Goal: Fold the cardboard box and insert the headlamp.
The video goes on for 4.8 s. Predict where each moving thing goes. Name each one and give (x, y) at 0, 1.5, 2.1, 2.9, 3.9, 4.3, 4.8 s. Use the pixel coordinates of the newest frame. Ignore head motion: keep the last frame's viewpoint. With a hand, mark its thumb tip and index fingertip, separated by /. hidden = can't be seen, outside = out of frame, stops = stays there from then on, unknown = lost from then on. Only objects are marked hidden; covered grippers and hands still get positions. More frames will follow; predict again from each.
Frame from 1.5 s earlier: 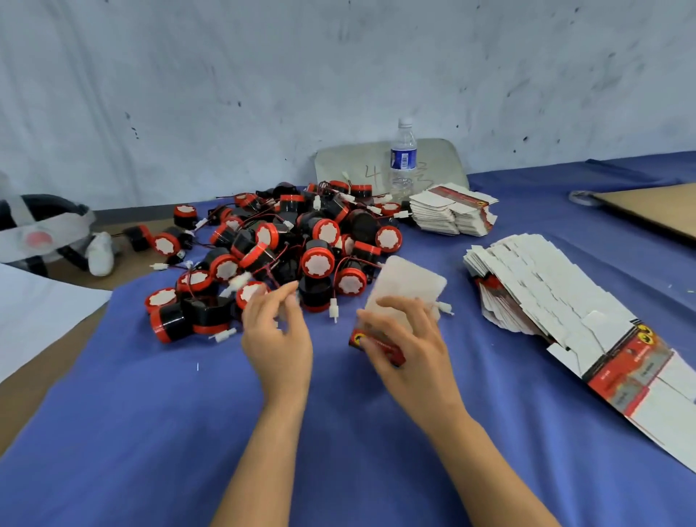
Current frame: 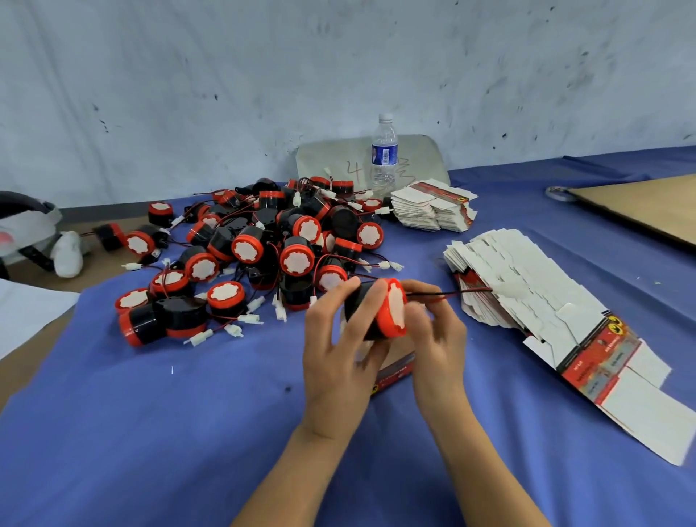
red and white cardboard box: (394, 364) (379, 325) (382, 322) (376, 322) (384, 324) (385, 328) (368, 325)
black and red headlamp: (377, 309) (375, 326) (369, 321) (378, 330) stops
left hand: (385, 324)/(374, 283) (390, 347)/(348, 274) (380, 337)/(385, 331) (388, 341)/(384, 295) (377, 332)/(367, 285) (377, 320)/(374, 283) (353, 331)/(367, 287)
right hand: (399, 298)/(388, 288) (382, 324)/(380, 325) (426, 291)/(441, 277) (401, 320)/(398, 296) (392, 306)/(382, 318) (403, 312)/(388, 324) (395, 310)/(419, 259)

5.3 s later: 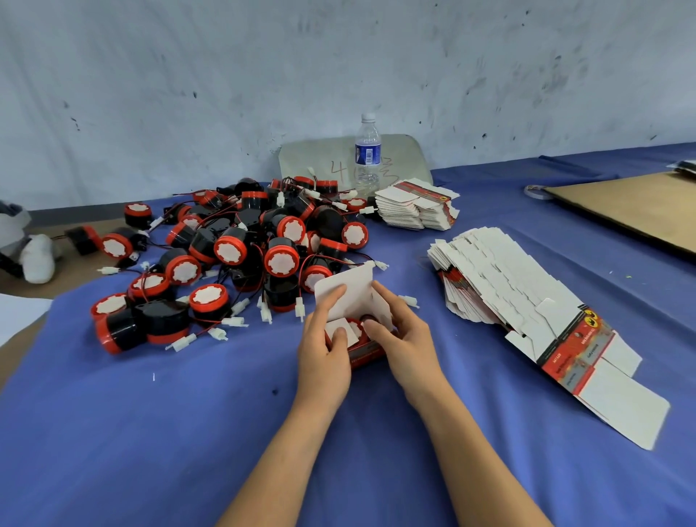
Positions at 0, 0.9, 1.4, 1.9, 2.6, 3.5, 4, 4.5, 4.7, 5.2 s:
red and white cardboard box: (355, 326) (360, 329) (367, 326) (392, 346) (368, 328) (368, 327) (381, 352) (347, 327) (388, 297) outside
left hand: (336, 329)/(345, 285) (338, 326)/(359, 287) (385, 340)/(385, 314) (409, 371)/(409, 340) (377, 348)/(371, 337) (344, 329)/(351, 306) (406, 351)/(376, 329) (342, 312)/(335, 299) (315, 306)/(338, 297) outside
right hand: (367, 327)/(367, 285) (373, 322)/(389, 291) (385, 313)/(379, 306) (393, 298)/(382, 293) (364, 319)/(357, 306) (365, 343)/(369, 305) (402, 306)/(396, 335) (369, 316)/(377, 308) (405, 296)/(388, 304) outside

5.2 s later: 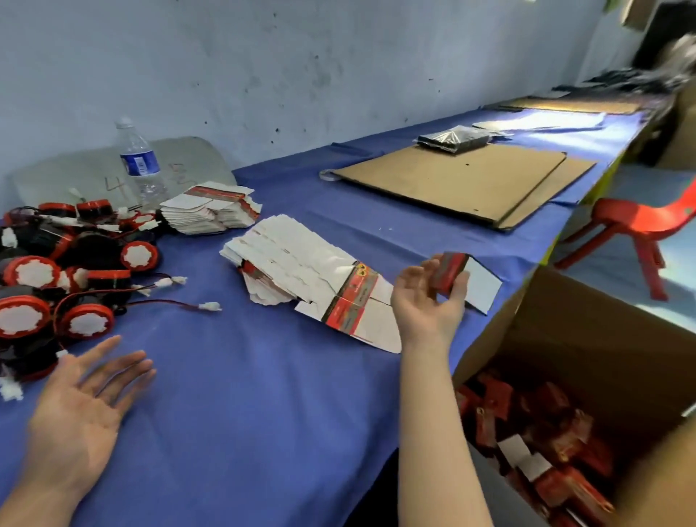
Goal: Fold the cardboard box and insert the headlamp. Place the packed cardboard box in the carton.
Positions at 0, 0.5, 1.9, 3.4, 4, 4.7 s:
red and white cardboard box: (465, 281) (547, 356) hidden hidden hidden hidden
red and white cardboard box: (351, 299) (351, 299) (133, 342) (127, 340) (131, 345) (112, 362)
left hand: (424, 266)/(423, 266) (85, 350)/(127, 340) (107, 346)/(26, 323) (120, 357)/(36, 310) (86, 353)/(70, 324) (62, 373)/(20, 318)
right hand: (455, 261)/(439, 253) (506, 278)/(502, 296) (160, 296)/(158, 304) (151, 276)/(129, 284) (146, 299)/(132, 281) (115, 327)/(102, 332)

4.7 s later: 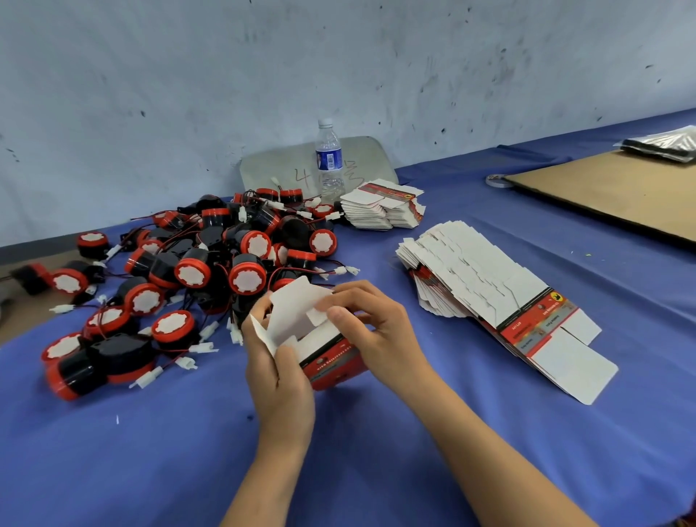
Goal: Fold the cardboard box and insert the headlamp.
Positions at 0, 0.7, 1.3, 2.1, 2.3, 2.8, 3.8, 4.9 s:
red and white cardboard box: (318, 339) (344, 344) (328, 329) (345, 342) (341, 334) (338, 332) (337, 332) (340, 339)
left hand: (287, 339)/(271, 286) (332, 324)/(335, 305) (377, 346)/(349, 306) (374, 370)/(366, 332) (377, 359)/(335, 299) (368, 364)/(306, 278) (368, 365)/(300, 278) (373, 366)/(304, 283)
right hand: (328, 309)/(316, 311) (351, 287)/(348, 305) (373, 286)/(344, 312) (340, 319)/(329, 292) (341, 321)/(332, 283) (331, 325)/(328, 279) (343, 307)/(326, 278) (345, 350)/(335, 268)

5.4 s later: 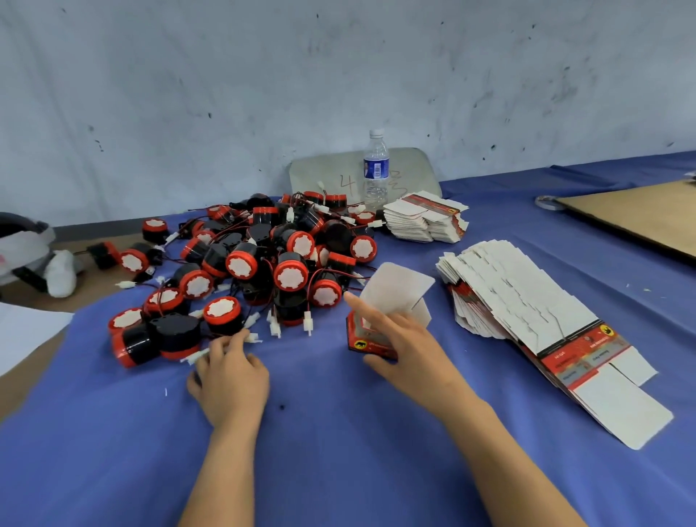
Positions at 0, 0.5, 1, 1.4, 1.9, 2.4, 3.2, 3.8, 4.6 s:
red and white cardboard box: (386, 317) (365, 329) (370, 331) (370, 331) (370, 331) (370, 331) (358, 326) (359, 320) (371, 330)
black and red headlamp: (177, 336) (172, 342) (188, 343) (262, 309) (345, 333) (332, 331) (378, 315) (358, 334) (360, 336)
left hand: (247, 354)/(242, 329) (225, 348)/(190, 319) (220, 352)/(198, 358) (242, 300)/(259, 286) (314, 323)/(351, 325) (315, 327)/(321, 341) (383, 353)/(314, 295) (369, 349)/(378, 316) (374, 355)/(372, 348)
right hand: (362, 351)/(348, 289) (366, 331)/(356, 289) (371, 327)/(363, 286) (378, 316)/(378, 274) (393, 304)/(392, 294) (331, 355)/(346, 307) (366, 328)/(381, 297) (370, 335)/(368, 327) (401, 301)/(400, 292)

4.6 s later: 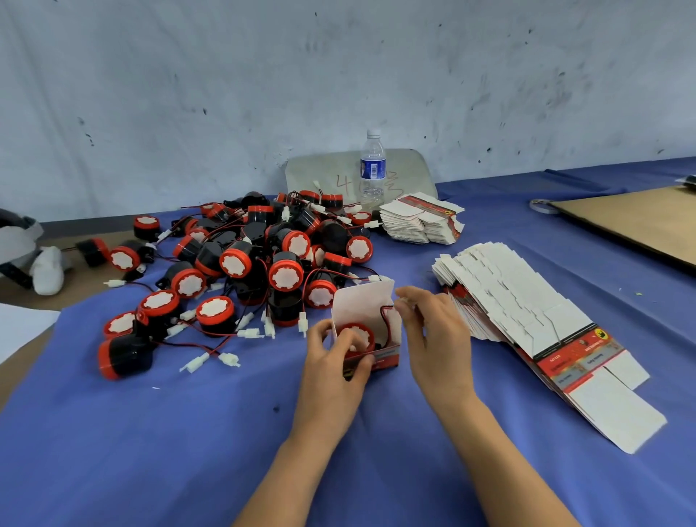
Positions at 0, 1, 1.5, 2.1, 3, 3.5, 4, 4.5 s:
red and white cardboard box: (367, 331) (369, 327) (364, 327) (355, 331) (361, 331) (363, 331) (381, 351) (370, 346)
left hand: (369, 357)/(367, 350) (365, 352)/(354, 299) (357, 347)/(363, 324) (331, 352)/(352, 326) (378, 356)/(378, 330) (379, 358)/(381, 331) (405, 375)/(401, 354) (383, 361)/(375, 352)
right hand: (398, 302)/(397, 293) (386, 321)/(383, 324) (369, 326)/(371, 338) (369, 324)/(363, 338) (382, 315)/(377, 328) (384, 320)/(379, 330) (387, 303)/(378, 302) (362, 329)/(354, 317)

